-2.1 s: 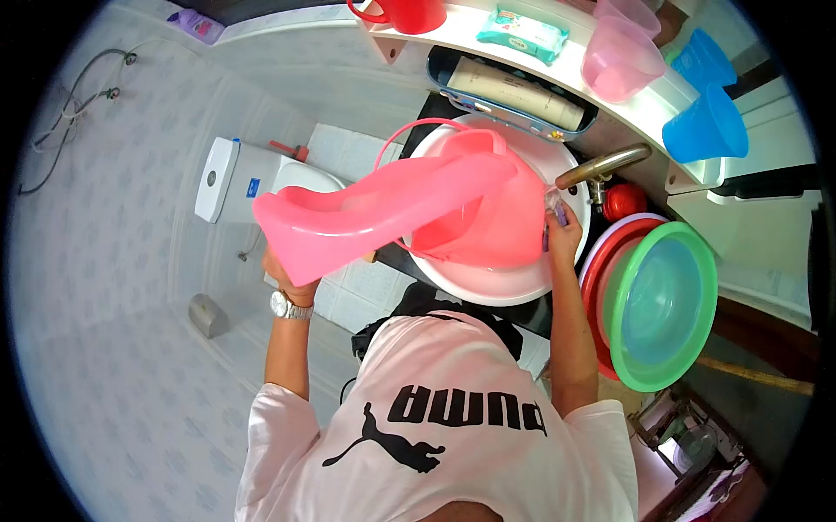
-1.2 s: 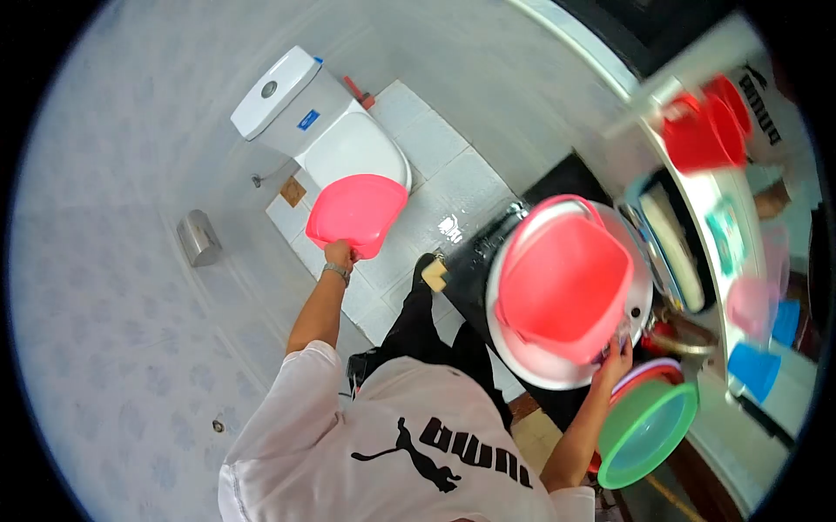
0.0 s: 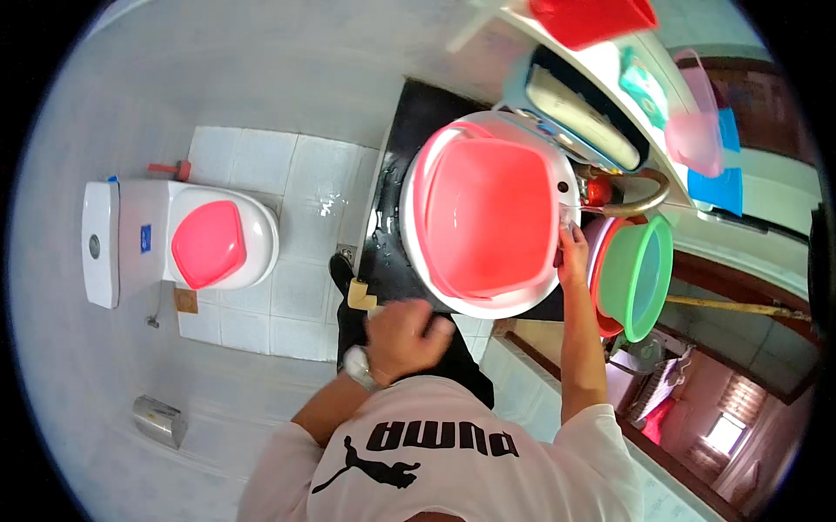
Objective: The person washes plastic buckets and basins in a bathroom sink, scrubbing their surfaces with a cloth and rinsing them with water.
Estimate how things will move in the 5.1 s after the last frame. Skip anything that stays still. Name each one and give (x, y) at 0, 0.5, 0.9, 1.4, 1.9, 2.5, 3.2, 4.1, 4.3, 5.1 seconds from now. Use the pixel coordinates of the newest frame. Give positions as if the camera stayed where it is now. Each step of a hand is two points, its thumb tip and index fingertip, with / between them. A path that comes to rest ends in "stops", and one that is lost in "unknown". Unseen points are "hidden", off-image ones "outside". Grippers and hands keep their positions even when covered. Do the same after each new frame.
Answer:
pink plastic bucket with handle: (486, 215) (517, 218) (540, 233) (539, 226) (548, 229) (543, 226) (543, 221) (548, 226) (560, 229) (574, 231)
purple and silver scrubbing cloth: (566, 226) (565, 239) (560, 201) (580, 226) (587, 229) (592, 228) (591, 223) (598, 230) (580, 199) (587, 216)
left hand: (445, 319)/(426, 314) (545, 274)/(518, 272) (572, 252)/(543, 258) (574, 268)/(554, 257) (532, 258)/(516, 244) (516, 309)/(519, 280) (515, 290)/(512, 257) (553, 286)/(525, 284) (562, 271)/(535, 273) (582, 252)/(558, 254)
right hand: (563, 225)/(563, 218) (560, 241)/(563, 231) (557, 212)/(561, 195) (574, 232)/(575, 215) (585, 231)/(579, 216) (590, 229)/(584, 214) (594, 209)/(582, 197) (591, 245)/(600, 225) (577, 207)/(578, 190) (590, 223)/(591, 209)

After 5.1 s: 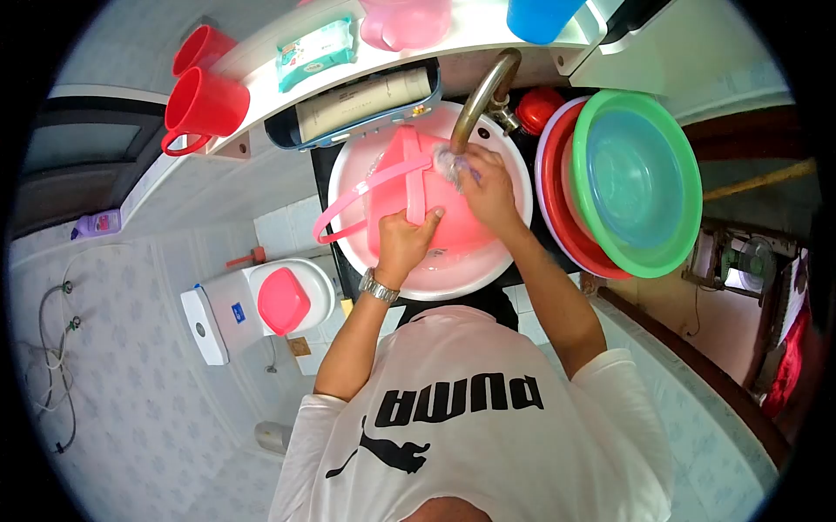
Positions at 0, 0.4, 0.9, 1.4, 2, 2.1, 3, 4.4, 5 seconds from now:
pink plastic bucket with handle: (426, 194) (429, 192) (426, 200) (422, 214) (423, 204) (422, 203) (417, 212) (423, 229) (425, 211)
purple and silver scrubbing cloth: (452, 164) (451, 185) (455, 204) (434, 204) (455, 216) (462, 219) (413, 177) (406, 179) (482, 166)
left hand: (444, 210)/(426, 224) (447, 214)/(430, 226) (446, 247)/(429, 258) (456, 271)/(448, 265) (455, 259)/(442, 262) (454, 259)/(441, 262) (457, 270)/(447, 267) (448, 300)/(441, 279) (438, 268)/(423, 274)
right hand: (461, 169)/(455, 154) (462, 192)/(455, 173) (465, 196)/(461, 184) (448, 226)/(431, 204) (450, 229)/(451, 207) (460, 232)/(460, 209) (429, 192)/(412, 176) (420, 188)/(403, 177) (482, 172)/(476, 161)

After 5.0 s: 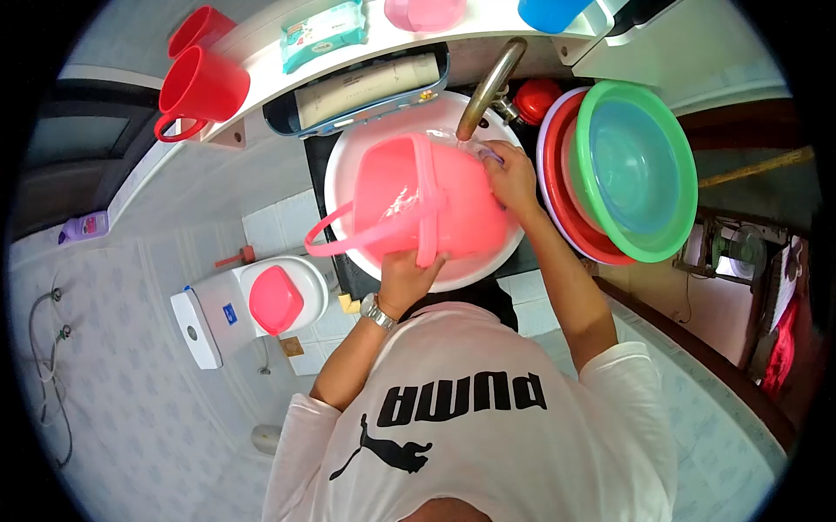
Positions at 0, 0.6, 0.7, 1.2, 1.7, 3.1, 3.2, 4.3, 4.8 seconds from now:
purple and silver scrubbing cloth: (486, 154) (490, 172) (492, 168) (453, 167) (423, 174) (433, 220) (433, 219) (433, 221) (409, 199)
left hand: (445, 256)/(429, 263) (441, 212)/(421, 214) (444, 216)/(428, 222) (411, 184)/(411, 207) (441, 235)/(429, 216) (428, 214)/(425, 207) (427, 213)/(425, 208) (426, 214)/(422, 209) (404, 214)/(412, 221)
right hand: (486, 159)/(480, 149) (490, 183)/(483, 163) (493, 174)/(485, 156) (460, 171)/(454, 148) (434, 195)/(413, 175) (489, 144)/(503, 123) (493, 134)/(511, 121) (472, 151)/(483, 131) (415, 215)/(400, 182)

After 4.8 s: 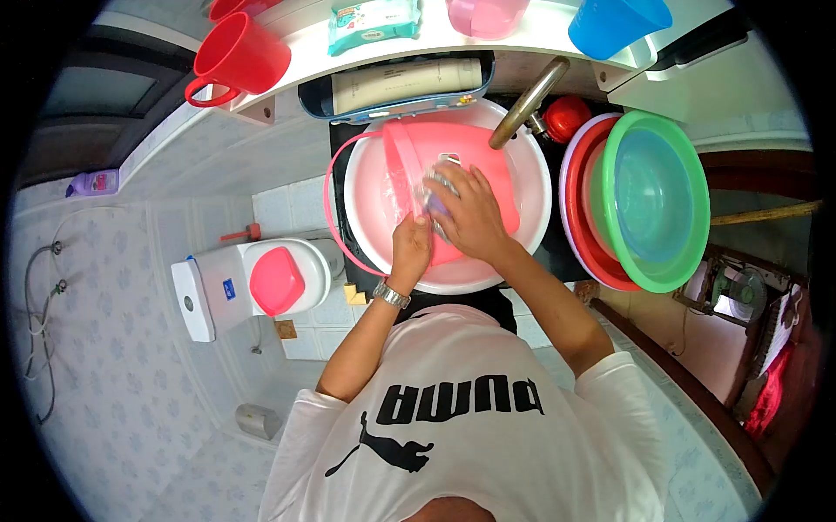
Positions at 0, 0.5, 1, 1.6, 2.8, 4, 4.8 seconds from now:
pink plastic bucket with handle: (449, 191) (445, 188) (447, 188) (452, 186) (449, 191) (444, 207) (456, 207)
purple and silver scrubbing cloth: (434, 200) (405, 210) (401, 211) (404, 200) (416, 231) (437, 181) (433, 175)
left hand: (426, 214)/(431, 221) (453, 253)/(437, 245) (448, 245)/(430, 241) (448, 245)/(430, 241) (437, 251)/(427, 239) (388, 252)/(365, 240) (398, 216)/(406, 236)
right hand: (437, 216)/(427, 181) (418, 219)/(403, 201) (414, 226)/(400, 218) (415, 214)/(403, 199) (431, 237)/(414, 219) (445, 172)/(438, 153) (435, 162)/(431, 151)

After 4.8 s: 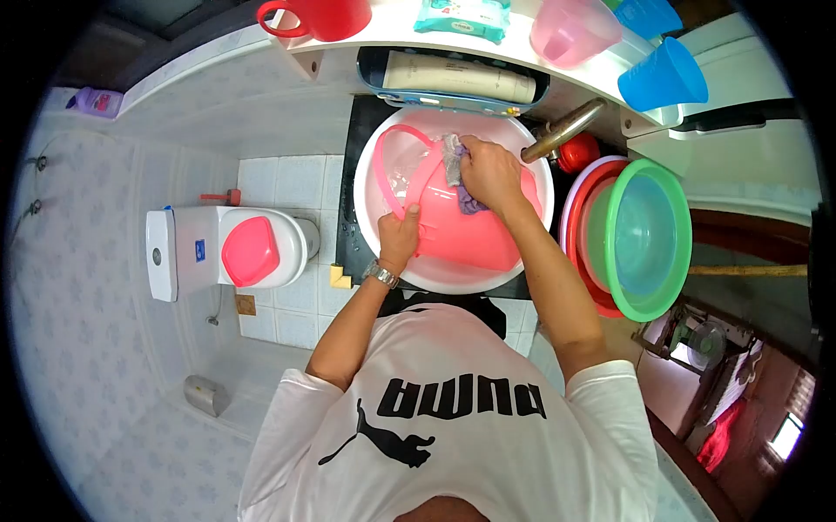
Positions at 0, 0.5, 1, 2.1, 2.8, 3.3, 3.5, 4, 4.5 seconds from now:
pink plastic bucket with handle: (472, 207) (466, 207) (464, 211) (451, 213) (472, 208) (472, 212) (478, 205) stops
purple and silver scrubbing cloth: (461, 172) (449, 177) (435, 173) (471, 208) (492, 200) (463, 194) (474, 177) (460, 186) (454, 186)
left hand: (417, 204)/(415, 226) (432, 212)/(423, 216) (444, 228)/(434, 219) (446, 234)/(430, 232) (452, 234)/(441, 225) (453, 220)/(442, 201) (451, 237)/(436, 221) (440, 233)/(431, 226) (440, 223)/(432, 218)
right hand: (467, 160)/(464, 149) (451, 186)/(443, 154) (438, 156)/(428, 147) (481, 201)/(477, 185) (499, 193)/(497, 178) (468, 205)/(464, 189) (483, 172)/(477, 156) (469, 203)/(449, 182) (458, 212)/(439, 187)

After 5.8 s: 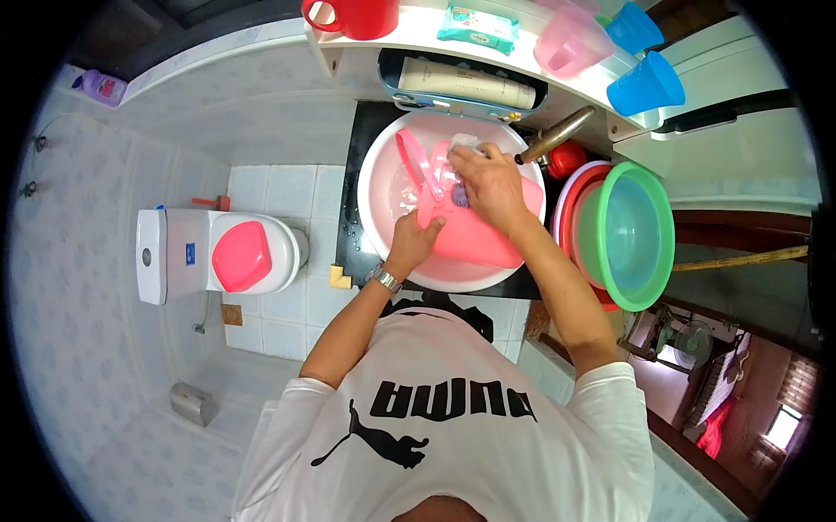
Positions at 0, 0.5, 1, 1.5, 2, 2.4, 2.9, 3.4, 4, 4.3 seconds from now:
pink plastic bucket with handle: (477, 206) (477, 208) (478, 214) (466, 218) (447, 212) (443, 205) (456, 204) (471, 195) (482, 202) (480, 201)
purple and silver scrubbing cloth: (461, 170) (463, 173) (426, 165) (414, 175) (389, 161) (445, 180) (495, 183) (510, 179) (475, 189) (470, 192)
left hand: (445, 221)/(434, 219) (444, 223)/(435, 223) (442, 223)/(434, 219) (455, 241)/(437, 236) (458, 260)/(440, 242) (459, 243)/(443, 235) (467, 224)/(449, 222) (471, 237)/(454, 222) (474, 236)/(450, 239) (469, 233)/(443, 238)
right hand: (468, 180)/(453, 157) (472, 174)/(459, 160) (431, 164)/(412, 153) (428, 177)/(406, 175) (393, 155)/(372, 169) (466, 217)/(442, 211) (494, 203)/(496, 169) (506, 194)/(508, 169) (478, 209)/(472, 189) (476, 205)/(471, 189)

